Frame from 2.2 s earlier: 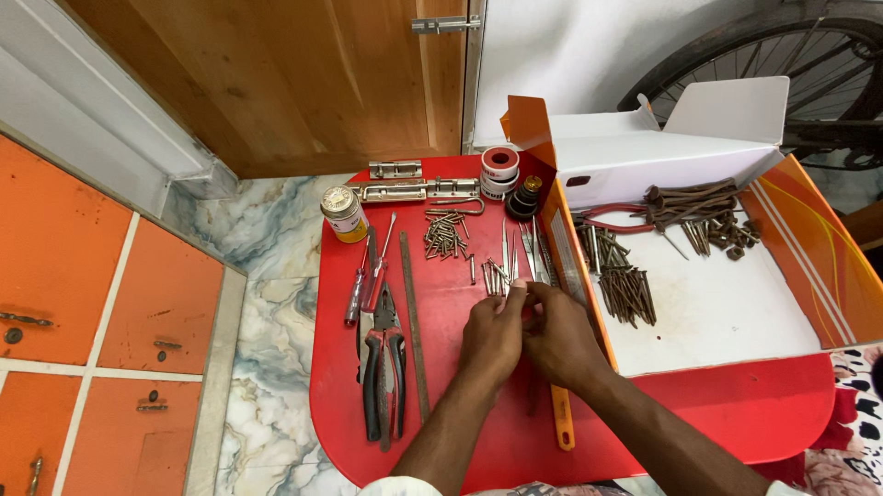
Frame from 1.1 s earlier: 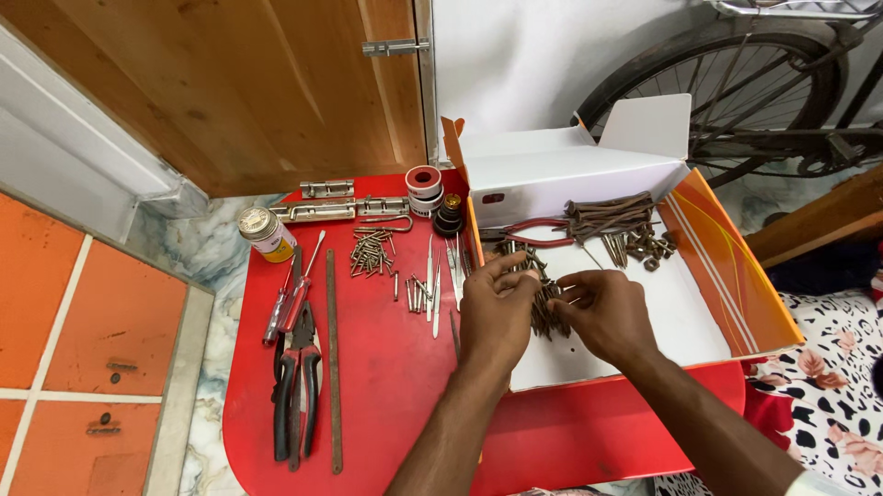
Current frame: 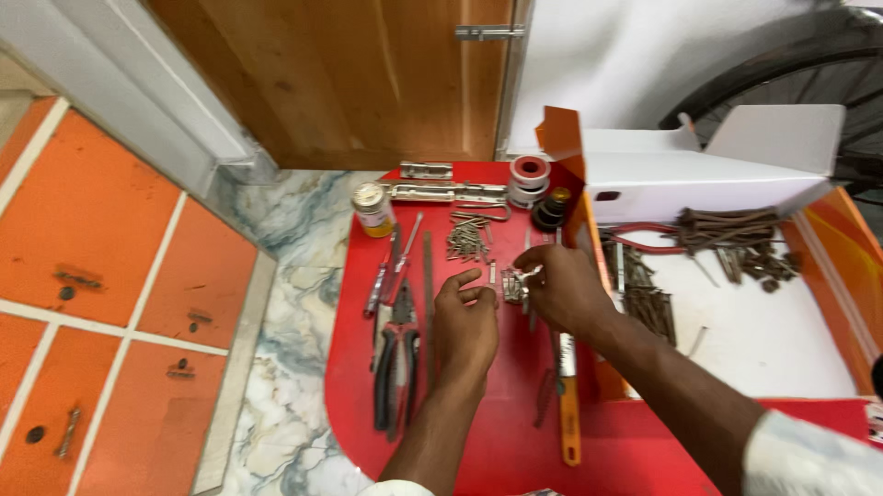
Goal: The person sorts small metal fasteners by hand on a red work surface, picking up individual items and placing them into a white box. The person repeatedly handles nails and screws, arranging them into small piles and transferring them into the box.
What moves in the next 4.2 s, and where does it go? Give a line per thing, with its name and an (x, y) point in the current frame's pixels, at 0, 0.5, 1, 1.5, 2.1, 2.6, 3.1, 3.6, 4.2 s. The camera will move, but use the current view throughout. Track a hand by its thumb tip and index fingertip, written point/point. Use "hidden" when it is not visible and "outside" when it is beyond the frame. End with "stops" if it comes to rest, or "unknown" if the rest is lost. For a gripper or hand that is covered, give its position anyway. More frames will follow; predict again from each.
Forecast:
silver screw: (526, 276) (522, 263) (687, 277) (661, 283) hidden hidden hidden hidden hidden
thin rusty nail: (698, 340) (698, 340) (698, 340) (698, 340) (706, 282) (664, 273) hidden hidden hidden
left hand: (490, 294)/(478, 275) (504, 279)/(499, 261) (711, 292)/(688, 276) (701, 297)/(664, 275) (693, 298)/(659, 276) (661, 287)/(640, 271) (616, 287)/(606, 273) (520, 270)/(508, 258) (490, 278)/(479, 270)
right hand: (538, 289)/(520, 263) (535, 274)/(526, 247) (701, 292)/(688, 257) (671, 281)/(668, 262) (680, 304)/(683, 289) (659, 279)/(661, 269) (667, 272)/(675, 267) (636, 229)/(639, 220) (506, 274)/(500, 253)

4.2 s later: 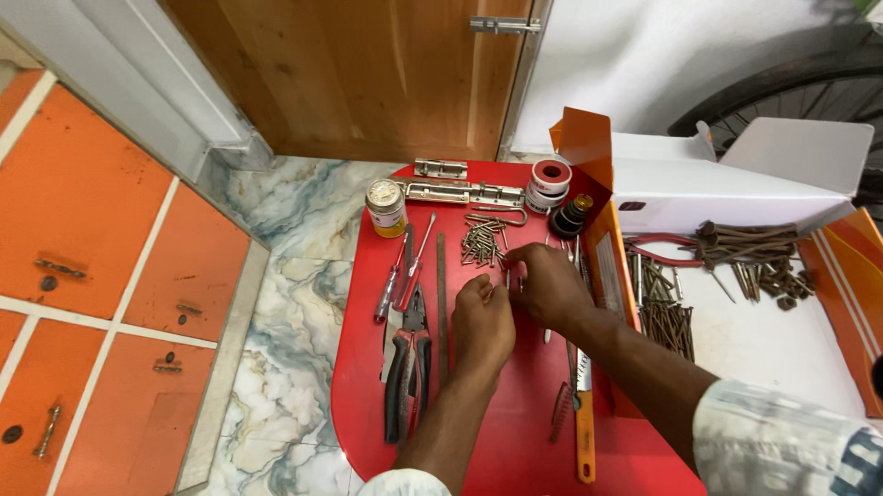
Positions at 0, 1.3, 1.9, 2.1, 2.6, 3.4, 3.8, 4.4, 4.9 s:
silver screw: (508, 277) (681, 284) hidden hidden hidden hidden hidden hidden hidden
silver screw: (534, 299) (534, 299) (534, 299) (530, 299) (520, 299) (719, 277) (717, 287) (691, 291) (691, 291)
left hand: (500, 288)/(486, 277) (735, 305)/(694, 291) (672, 266)/(657, 247) (589, 267)/(585, 260) (496, 263)/(506, 281) (701, 238)/(700, 261) (755, 279)/(733, 296) (700, 249)/(679, 250) (541, 249)/(547, 268)
right hand: (515, 284)/(510, 262) (680, 294)/(680, 278) (688, 265)/(686, 249) (629, 258)/(623, 238) (520, 315)/(516, 286) (688, 274)/(694, 249) (708, 288)/(703, 279) (694, 296)/(687, 279) (565, 275)/(555, 252)

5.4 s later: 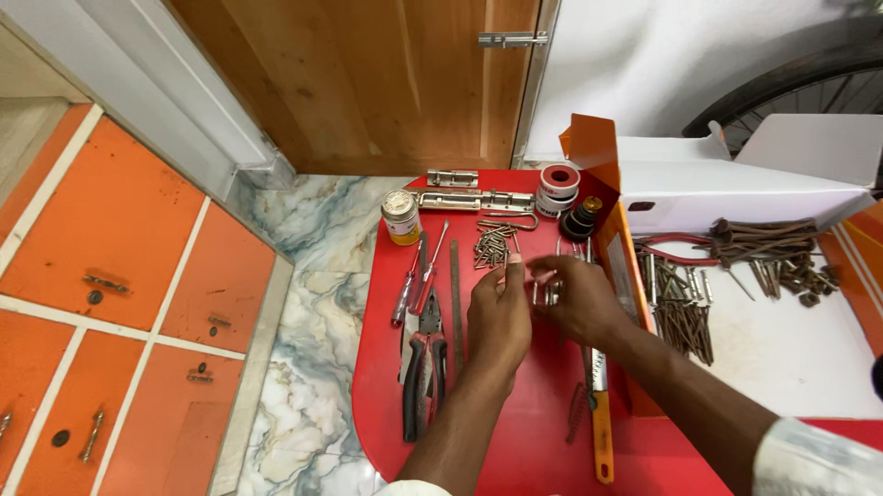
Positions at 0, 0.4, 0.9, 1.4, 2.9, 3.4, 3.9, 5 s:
silver screw: (535, 292) (609, 259) (736, 287) (696, 288) hidden hidden hidden hidden
silver screw: (548, 295) (548, 295) (548, 295) (548, 295) (555, 286) (679, 243) (797, 254) (703, 285)
left hand: (514, 263)/(519, 286) (617, 274)/(601, 267) (745, 301)/(713, 285) (729, 295)/(698, 284) (542, 292)/(526, 277) (666, 259)/(668, 237) (779, 262)/(780, 247) (732, 290)/(705, 275)
right hand: (539, 307)/(532, 266) (610, 283)/(619, 228) (739, 314)/(740, 270) (715, 312)/(709, 261) (549, 307)/(538, 278) (680, 233)/(670, 222) (821, 246)/(820, 197) (708, 298)/(702, 283)

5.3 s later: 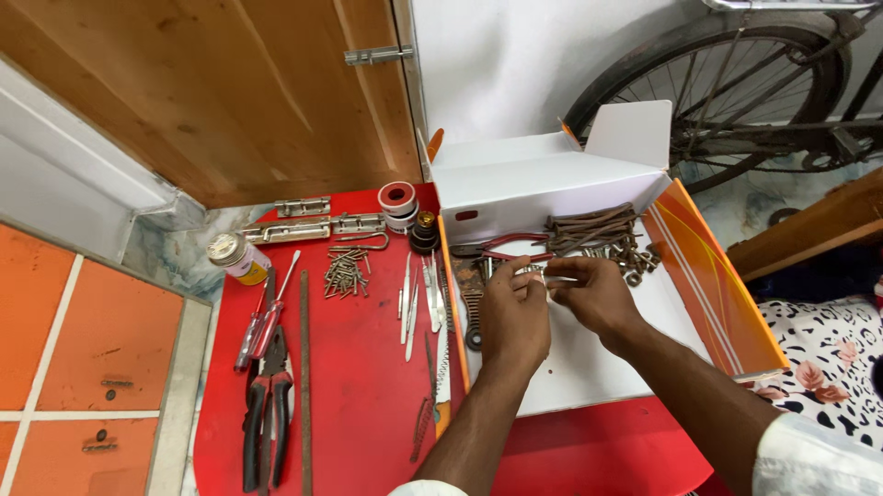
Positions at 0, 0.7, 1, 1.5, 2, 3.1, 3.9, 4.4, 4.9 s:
silver screw: (400, 303) (402, 304) (402, 304) (376, 296) (507, 264) (540, 274) hidden hidden hidden
slim steel tweezers: (406, 298) (406, 298) (406, 298) (406, 298) (406, 298) (406, 298) (406, 298) (409, 292) (394, 283)
left hand: (537, 277)/(526, 262) (348, 283)/(332, 261) (329, 296)/(313, 276) (363, 297)/(358, 280) (503, 266)/(506, 263) (508, 293)/(497, 280) (384, 308)/(387, 291) (389, 310)/(394, 325) (387, 287)/(400, 288)
right hand: (552, 290)/(549, 265) (386, 296)/(391, 277) (407, 318)/(403, 304) (383, 310)/(373, 270) (513, 278)/(516, 252) (540, 295)/(547, 264) (436, 278)/(432, 255) (420, 305)/(432, 291) (394, 309)/(405, 299)

